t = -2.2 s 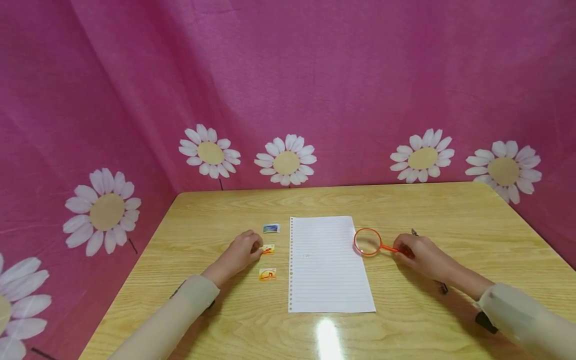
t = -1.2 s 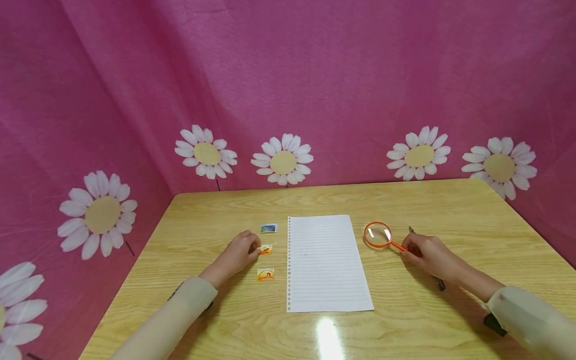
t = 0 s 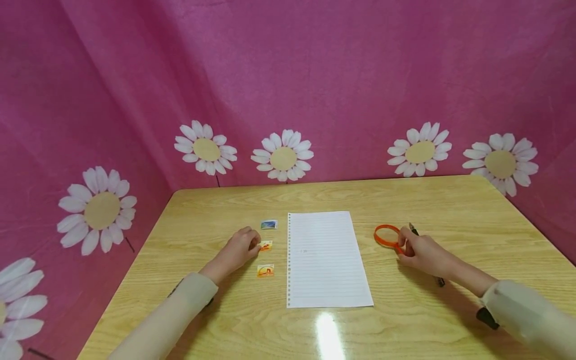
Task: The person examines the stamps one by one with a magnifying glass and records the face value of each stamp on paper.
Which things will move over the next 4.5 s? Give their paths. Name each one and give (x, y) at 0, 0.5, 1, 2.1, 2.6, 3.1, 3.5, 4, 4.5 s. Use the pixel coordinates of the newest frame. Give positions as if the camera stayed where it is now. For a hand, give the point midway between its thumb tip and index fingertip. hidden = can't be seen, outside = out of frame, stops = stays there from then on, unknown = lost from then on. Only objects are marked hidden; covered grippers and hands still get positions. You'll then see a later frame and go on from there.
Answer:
left hand: (266, 243) (265, 242) (271, 241) (300, 292) stops
right hand: (397, 248) (391, 253) (392, 251) (407, 231) (410, 231) (410, 226) (411, 229) (422, 232) (421, 234)

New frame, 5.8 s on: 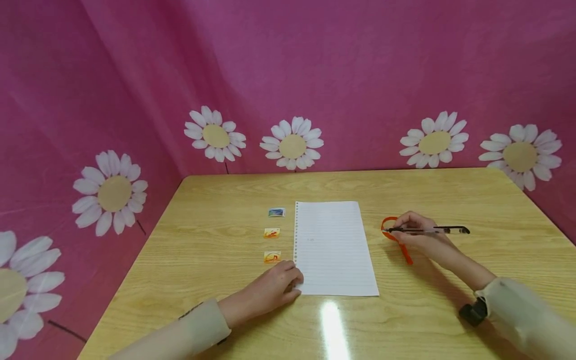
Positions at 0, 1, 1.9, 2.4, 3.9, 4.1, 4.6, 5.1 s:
black pen: (427, 230) (384, 227) (360, 226) stops
right hand: (392, 230) (357, 230) (339, 233) stops

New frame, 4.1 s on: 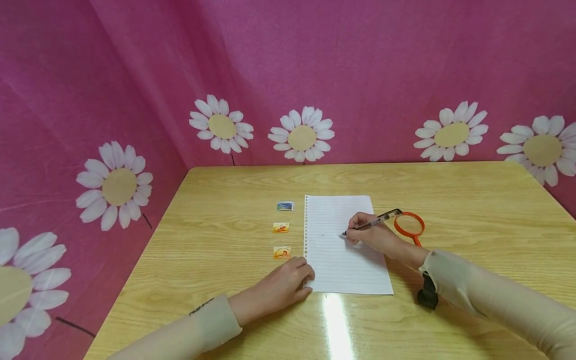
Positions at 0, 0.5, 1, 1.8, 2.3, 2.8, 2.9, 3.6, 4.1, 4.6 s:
black pen: (371, 223) (370, 224) (371, 222) (373, 223) (372, 223) (373, 223) (374, 222) (376, 222) (386, 231) (405, 234)
right hand: (350, 230) (349, 230) (349, 229) (350, 229) (351, 229) (351, 230) (351, 230) (352, 226) (358, 228) (376, 226)

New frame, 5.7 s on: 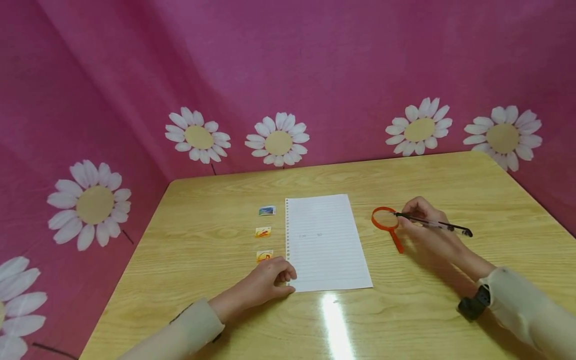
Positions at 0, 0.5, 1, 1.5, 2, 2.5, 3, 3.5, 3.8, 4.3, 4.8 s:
black pen: (433, 223) (446, 222) (453, 216) (450, 225) (447, 230) (431, 236) (425, 234) stops
right hand: (399, 215) (412, 213) (417, 207) (429, 202) (427, 203) (412, 209) (408, 212) (406, 217) (402, 224) (396, 236) (394, 240)

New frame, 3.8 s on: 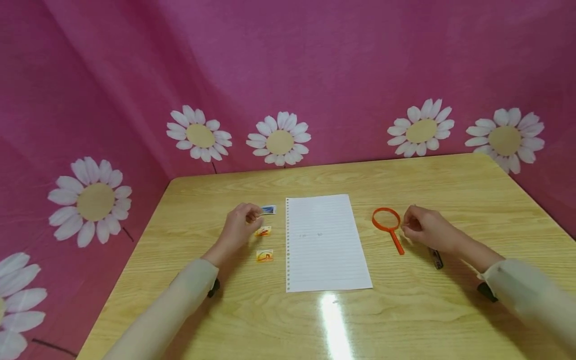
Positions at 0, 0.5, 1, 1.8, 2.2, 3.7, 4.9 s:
orange magnifying glass: (389, 226) (389, 226) (389, 225) (387, 222) (383, 218) (331, 209) (299, 207)
right hand: (402, 225) (396, 237) (394, 241) (402, 236) (399, 230) (350, 217) (320, 209)

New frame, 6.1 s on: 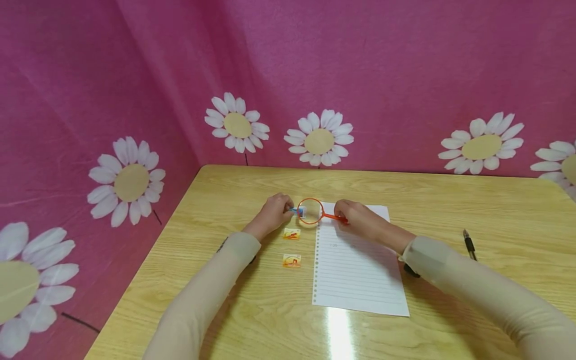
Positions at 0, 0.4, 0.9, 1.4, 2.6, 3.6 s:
orange magnifying glass: (317, 213) (317, 213) (316, 213) (316, 213) (339, 213) (362, 217)
right hand: (339, 218) (339, 218) (339, 218) (339, 218) (363, 218) (386, 224)

